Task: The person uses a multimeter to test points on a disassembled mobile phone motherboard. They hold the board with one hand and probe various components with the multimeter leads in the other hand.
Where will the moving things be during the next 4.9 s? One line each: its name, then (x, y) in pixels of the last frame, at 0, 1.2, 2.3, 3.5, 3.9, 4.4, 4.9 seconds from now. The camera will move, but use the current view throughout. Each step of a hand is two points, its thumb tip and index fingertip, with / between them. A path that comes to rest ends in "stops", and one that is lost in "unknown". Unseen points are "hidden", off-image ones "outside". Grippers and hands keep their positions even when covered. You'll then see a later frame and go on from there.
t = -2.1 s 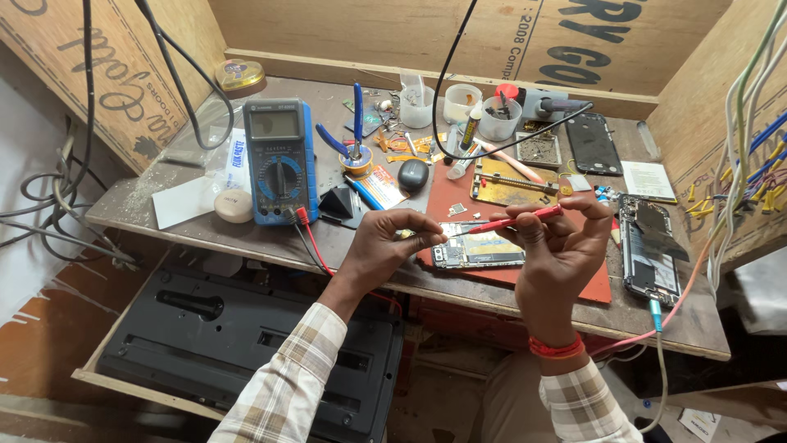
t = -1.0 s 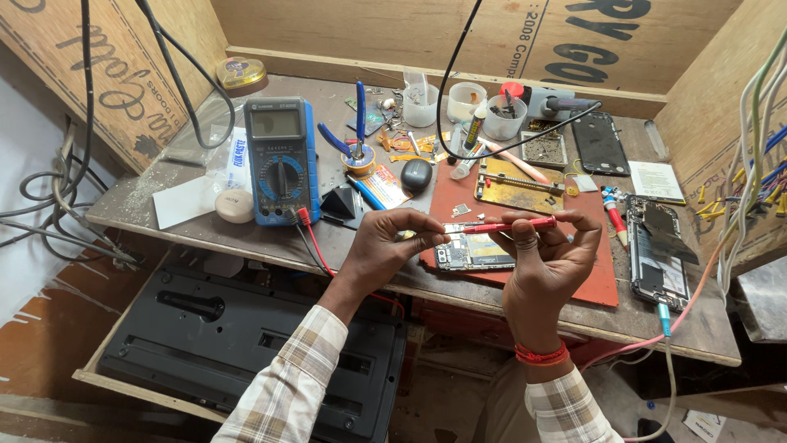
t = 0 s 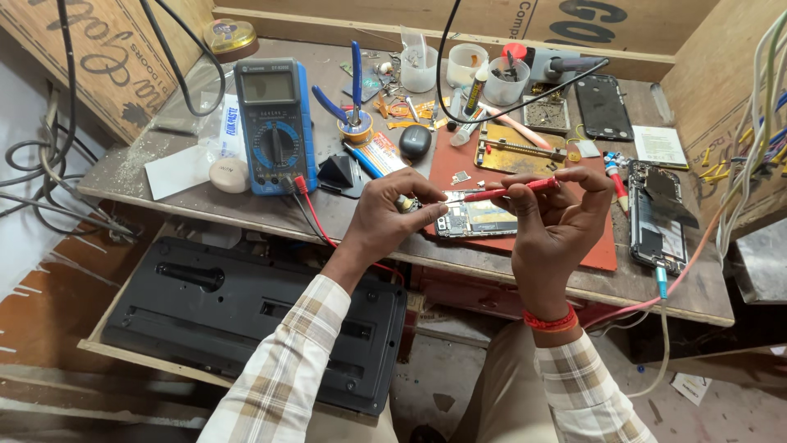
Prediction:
red multimeter probe: (504, 191) (486, 196) (482, 203) (475, 205) (465, 205) (470, 198) (457, 197)
black multimeter probe: (406, 203) (412, 225) (417, 235) (419, 234) (422, 232) (418, 222) hidden
left hand: (444, 212)/(442, 202) (433, 229)/(443, 224) (437, 238)/(441, 232) (440, 237)/(442, 230) (443, 236)/(444, 228) (436, 230)/(443, 203) (443, 239)/(449, 166)
right hand: (517, 182)/(556, 181) (485, 186)/(516, 170) (478, 197)/(510, 181) (467, 202)/(493, 181) (457, 202)/(477, 183) (462, 198)/(489, 181) (450, 197)/(463, 177)

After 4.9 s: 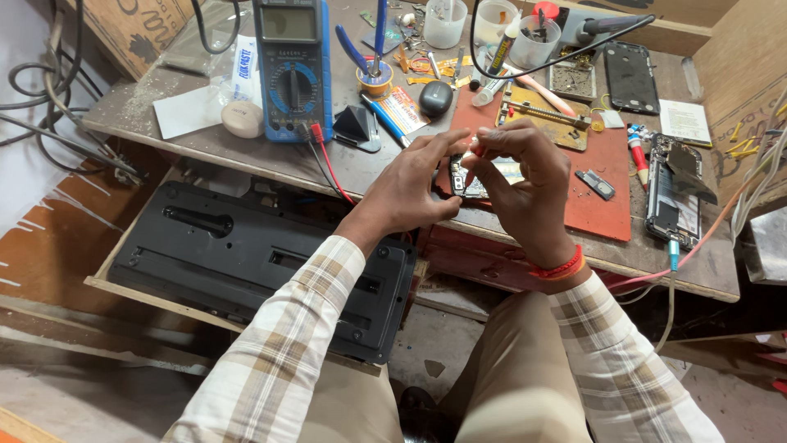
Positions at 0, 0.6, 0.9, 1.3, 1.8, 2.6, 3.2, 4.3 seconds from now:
red multimeter probe: (475, 160) (473, 162) (472, 158) (474, 157) (472, 160) (664, 154) (620, 161) (586, 145)
left hand: (454, 205)/(466, 130) (455, 203)/(461, 122) (459, 202)/(467, 121) (455, 202)/(460, 124) (456, 204)/(463, 121) (447, 204)/(455, 120) (449, 203)/(457, 121) (453, 199)/(462, 147)
right hand: (466, 160)/(483, 139) (469, 160)/(484, 140) (469, 168)/(486, 147) (473, 164)/(486, 140) (457, 164)/(478, 143) (667, 144)/(730, 137) (619, 158)/(658, 146) (595, 140)/(639, 124)

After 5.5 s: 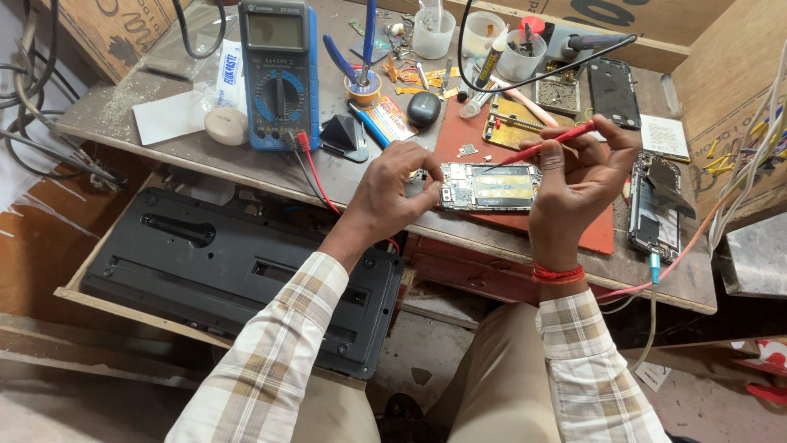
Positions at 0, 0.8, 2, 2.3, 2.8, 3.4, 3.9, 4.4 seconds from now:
red multimeter probe: (545, 144) (539, 152) (499, 159) (502, 160) (496, 162) (491, 160) stops
left hand: (436, 186)/(430, 181) (418, 190)/(410, 187) (443, 190)/(444, 182) (443, 189)/(443, 182) (444, 189)/(443, 182) (443, 186)/(445, 179) (432, 185)/(444, 178) (432, 187)/(445, 179)
right hand: (553, 137)/(591, 125) (543, 146)/(583, 133) (505, 154)/(541, 137) (509, 158)/(545, 145) (504, 158)/(538, 145) (499, 159)/(531, 145) (495, 158)/(523, 145) (494, 157)/(525, 143)

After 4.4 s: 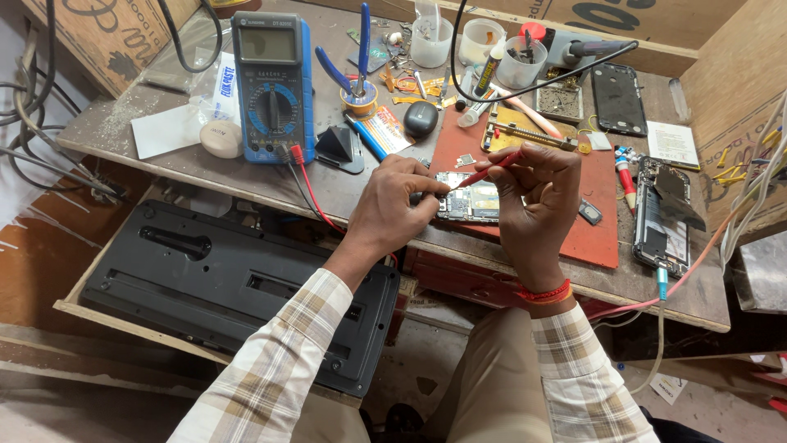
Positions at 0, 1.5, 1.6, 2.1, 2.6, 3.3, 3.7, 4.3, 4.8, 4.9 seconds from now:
red multimeter probe: (487, 170) (488, 172) (488, 171) (471, 167) (463, 155) (458, 148) (459, 147) stops
left hand: (432, 197)/(444, 188) (434, 197)/(445, 188) (434, 196)/(445, 187) (433, 194)/(444, 188) (446, 219)/(440, 137) (450, 218)/(437, 129) stops
right hand: (494, 166)/(525, 152) (496, 169)/(527, 154) (495, 170)/(527, 155) (477, 165)/(497, 139) (462, 149)/(476, 122) (444, 149)/(461, 124) (442, 154)/(465, 124) (454, 154)/(475, 128) (460, 154)/(472, 123) (462, 153)/(476, 121)

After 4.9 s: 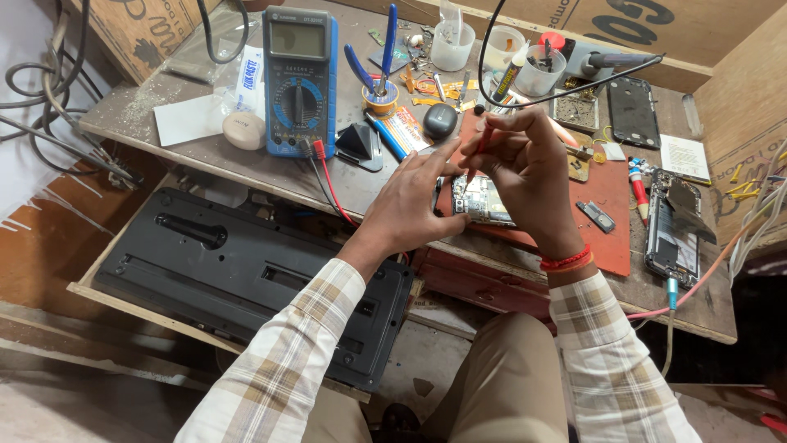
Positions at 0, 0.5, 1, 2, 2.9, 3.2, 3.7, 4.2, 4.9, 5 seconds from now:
red multimeter probe: (480, 150) (491, 152) (600, 148) (615, 190) (545, 149) (534, 157) (527, 160) (525, 161) (511, 164) (506, 163)
left hand: (461, 223)/(456, 133) (463, 221)/(455, 131) (458, 223)/(452, 134) (450, 212)/(439, 132) (464, 221)/(454, 173) (464, 230)/(460, 181) (466, 235)/(469, 190) stops
right hand: (477, 157)/(494, 126) (479, 150)/(508, 133) (602, 146)/(643, 131) (622, 179)/(658, 164) (549, 144)/(586, 123) (535, 148)/(569, 128) (528, 152)/(560, 131) (526, 153)/(557, 133) (513, 161)/(535, 130) (509, 164)/(525, 133)

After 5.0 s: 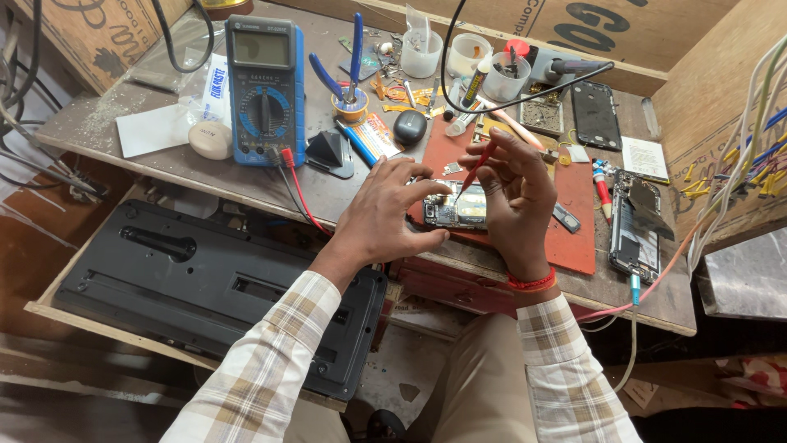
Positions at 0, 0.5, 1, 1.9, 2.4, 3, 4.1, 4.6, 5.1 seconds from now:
red multimeter probe: (477, 166) (475, 159) (471, 160) (471, 162) (473, 160) (470, 154) (590, 189) (582, 193) (580, 194)
left hand: (440, 238)/(445, 191) (440, 230)/(439, 160) (441, 228)/(438, 155) (441, 228)/(436, 153) (441, 228)/(436, 154) (442, 228)/(434, 151) (428, 229)/(422, 153) stops
right hand: (480, 168)/(494, 136) (476, 160)/(486, 131) (472, 163)/(483, 135) (473, 163)/(486, 141) (473, 166)/(486, 136) (459, 162)/(475, 139) (601, 177)/(633, 160) (590, 179)/(618, 166) (591, 180)/(620, 165)

